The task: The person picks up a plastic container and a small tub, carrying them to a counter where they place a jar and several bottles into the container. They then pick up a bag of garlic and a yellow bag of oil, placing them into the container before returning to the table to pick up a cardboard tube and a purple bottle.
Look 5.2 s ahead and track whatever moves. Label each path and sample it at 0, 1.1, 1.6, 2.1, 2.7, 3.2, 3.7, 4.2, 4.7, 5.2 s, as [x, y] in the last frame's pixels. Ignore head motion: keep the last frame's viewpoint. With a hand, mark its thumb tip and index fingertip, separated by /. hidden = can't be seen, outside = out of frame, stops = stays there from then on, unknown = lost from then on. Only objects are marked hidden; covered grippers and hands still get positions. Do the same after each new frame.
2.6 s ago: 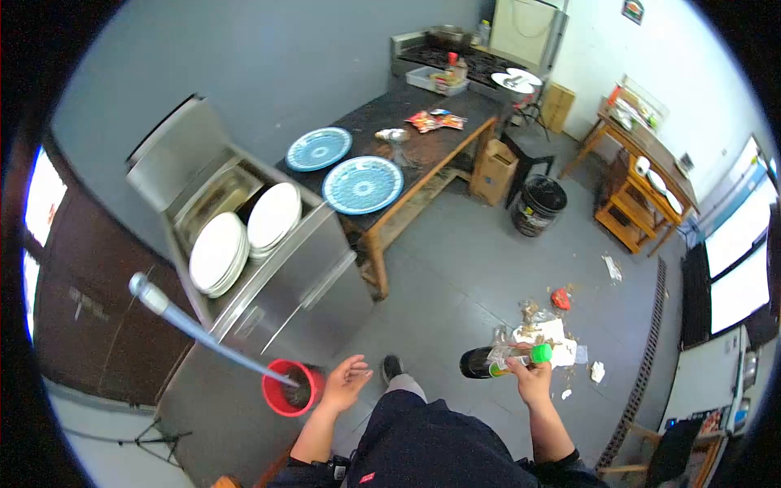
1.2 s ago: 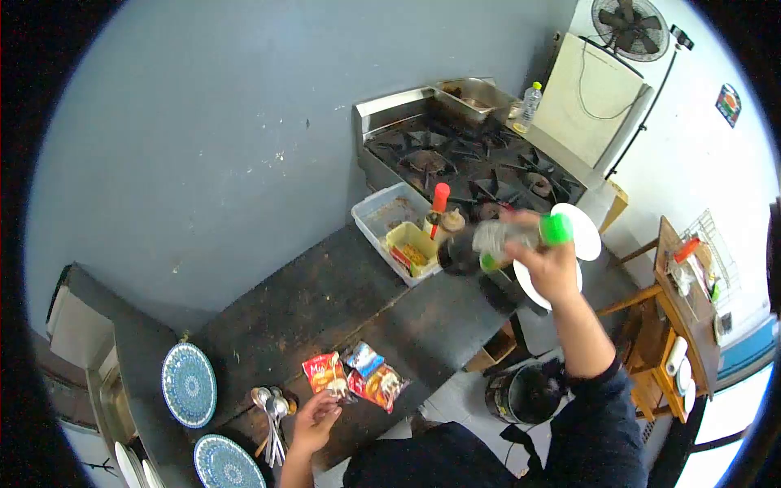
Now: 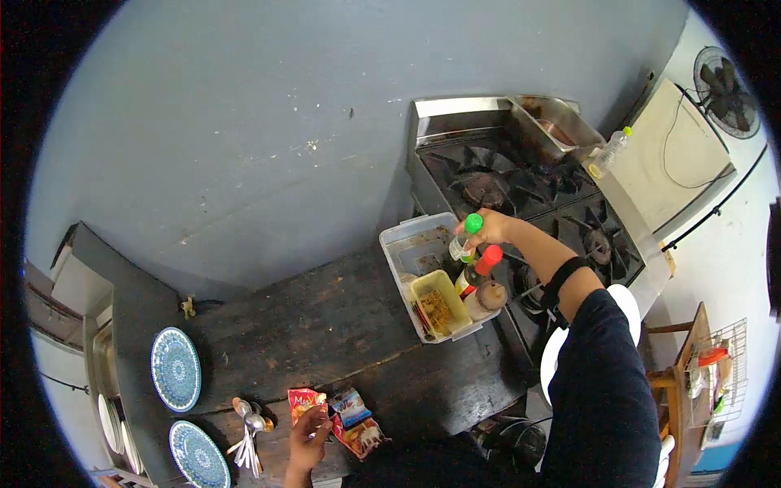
left hand: [328, 425]/[320, 409] outside/[324, 483] outside outside outside outside unknown
right hand: [470, 250]/[461, 235] [580, 238]/[574, 233] outside [321, 486]/[320, 482] outside outside unknown

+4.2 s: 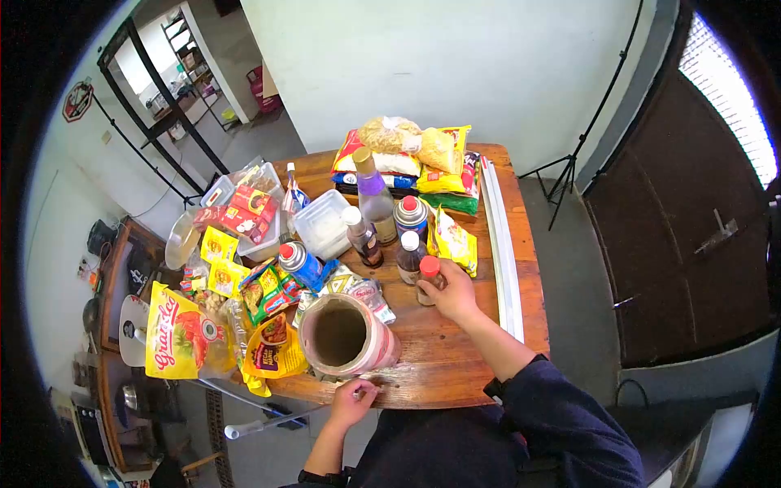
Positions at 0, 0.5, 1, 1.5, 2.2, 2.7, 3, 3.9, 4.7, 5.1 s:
yellow-label bottle with red cap: [428, 282] [478, 330] outside outside hidden hidden hidden hidden hidden hidden
left hand: [377, 389]/[372, 389] [380, 399]/[371, 400] [390, 476]/[382, 473] outside outside unknown
right hand: [422, 287]/[431, 266] [488, 345]/[498, 330] outside outside unknown

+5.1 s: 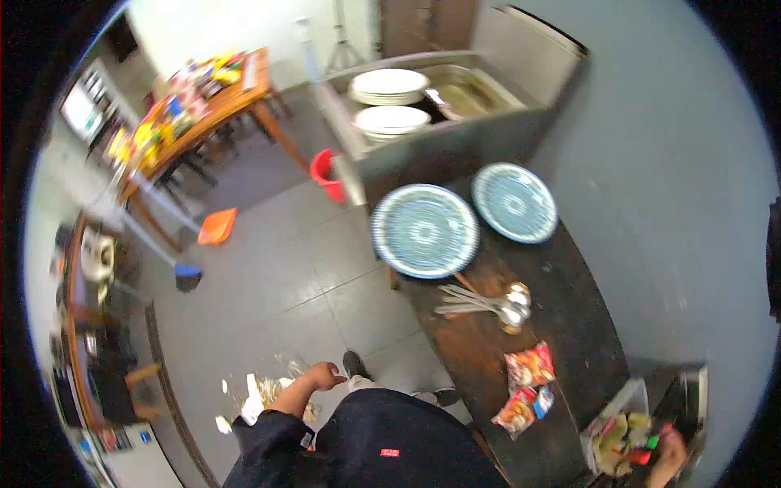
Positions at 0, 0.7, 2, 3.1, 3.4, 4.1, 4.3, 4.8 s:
cardboard tube with red logos: [189, 93] [189, 93] [189, 93] [183, 99] [183, 93] [186, 100] [193, 108] [201, 80]
left hand: [345, 380]/[334, 373] [246, 380]/[249, 388] [189, 254]/[190, 256] [194, 101]/[193, 102] [195, 92]/[194, 95] [197, 100]/[195, 101] [203, 112]/[195, 113] [202, 89]/[193, 91]
right hand: [670, 440]/[665, 434] [313, 294]/[316, 295] [219, 120]/[223, 119] [235, 73]/[237, 74] [223, 71]/[225, 70] [204, 74]/[201, 73] [206, 73]/[203, 71] [211, 70]/[208, 68]

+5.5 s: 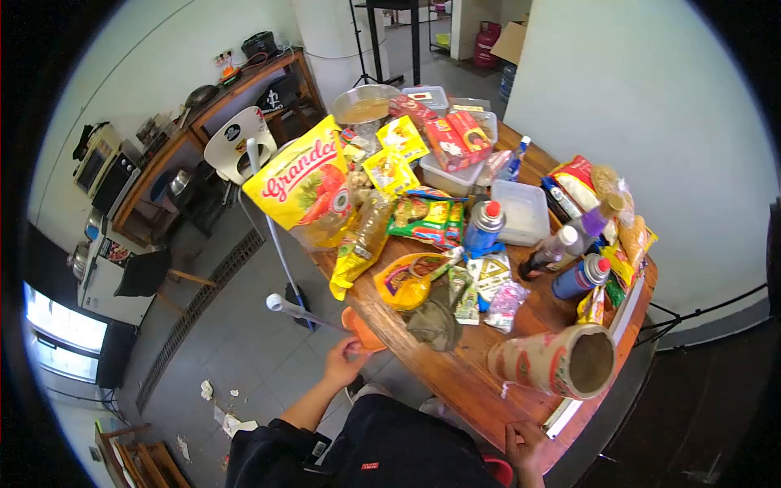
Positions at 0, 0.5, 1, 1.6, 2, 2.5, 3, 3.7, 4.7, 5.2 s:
orange long-handled dustpan: [360, 331] [359, 321] [380, 346] [447, 405] [445, 397] [434, 387] stops
large yellow Grandco oil pouch: [305, 187] [305, 187] [305, 187] [305, 187] [305, 187] [305, 187] [305, 187] [312, 188] [324, 198] [324, 193]
yellow Vipco oil pouch: [361, 244] [361, 244] [361, 244] [361, 244] [361, 244] [361, 244] [361, 244] [344, 237] [357, 235] [351, 238]
left hand: [368, 355]/[356, 338] [299, 322]/[296, 305] [326, 378]/[324, 371] [438, 444]/[435, 438] [453, 441]/[458, 429] [357, 348]/[357, 342] [289, 241]/[285, 222] [292, 239]/[294, 214] [308, 259]/[319, 212] [307, 212]/[327, 201]
right hand: [511, 426]/[513, 426] [382, 410]/[386, 408] [408, 485]/[416, 483] outside outside outside [323, 290]/[336, 289] [325, 245]/[335, 248] [347, 195]/[360, 206] [333, 225]/[346, 230]

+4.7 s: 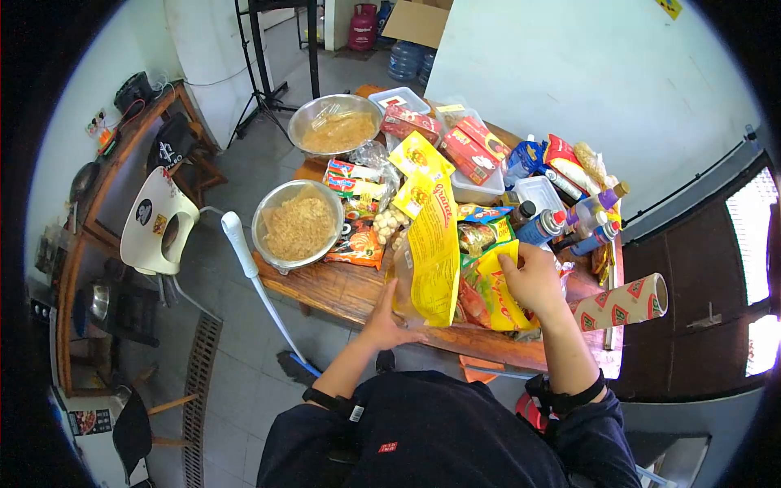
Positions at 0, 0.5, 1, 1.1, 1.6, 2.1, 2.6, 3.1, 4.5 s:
large yellow Grandco oil pouch: [427, 266] [420, 259] [451, 269] [464, 271] [456, 274] stops
yellow Vipco oil pouch: [493, 290] [490, 296] [520, 290] [527, 292] [519, 293] [511, 298] stops
clear bag of garlic: [389, 224] [389, 224] [389, 224] [389, 224] [389, 224] [389, 224] [381, 235] [564, 424] outside
left hand: [422, 338]/[395, 280] [391, 288]/[380, 261] [393, 279]/[403, 275] [402, 286]/[410, 280] [402, 261]/[395, 253] [412, 248]/[405, 240] [379, 255]/[371, 240] [531, 440]/[557, 442] outside
right hand: [505, 259]/[516, 265] [510, 297]/[520, 294] [540, 283]/[548, 284] [539, 283]/[549, 284] [537, 296]/[554, 275] [604, 309]/[629, 289] [599, 310]/[611, 299] [557, 455]/[585, 406] outside

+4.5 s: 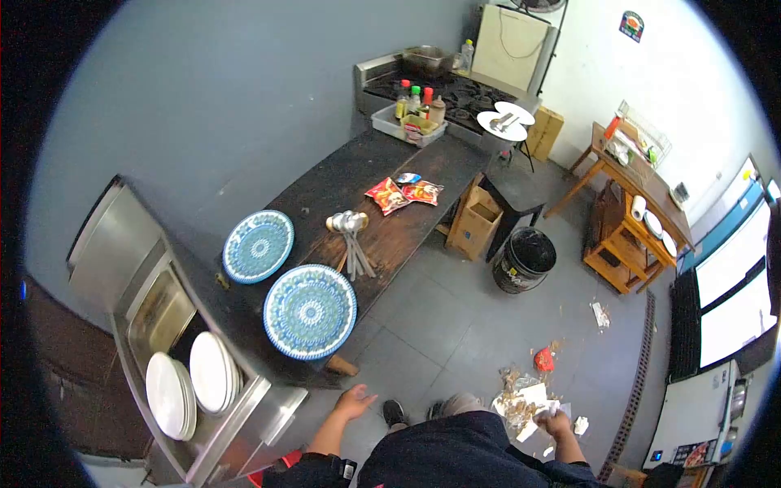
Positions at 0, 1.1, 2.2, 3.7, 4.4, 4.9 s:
clear bag of garlic: [549, 412] [451, 85] [400, 125] hidden hidden hidden
left hand: [375, 399]/[363, 390] [435, 158]/[426, 149] [393, 158]/[380, 152] [474, 402]/[469, 414] [515, 487]/[522, 482] outside
right hand: [539, 419]/[546, 416] [455, 86]/[455, 89] [400, 124]/[396, 127] [448, 271]/[450, 271] [353, 449]/[357, 448] outside

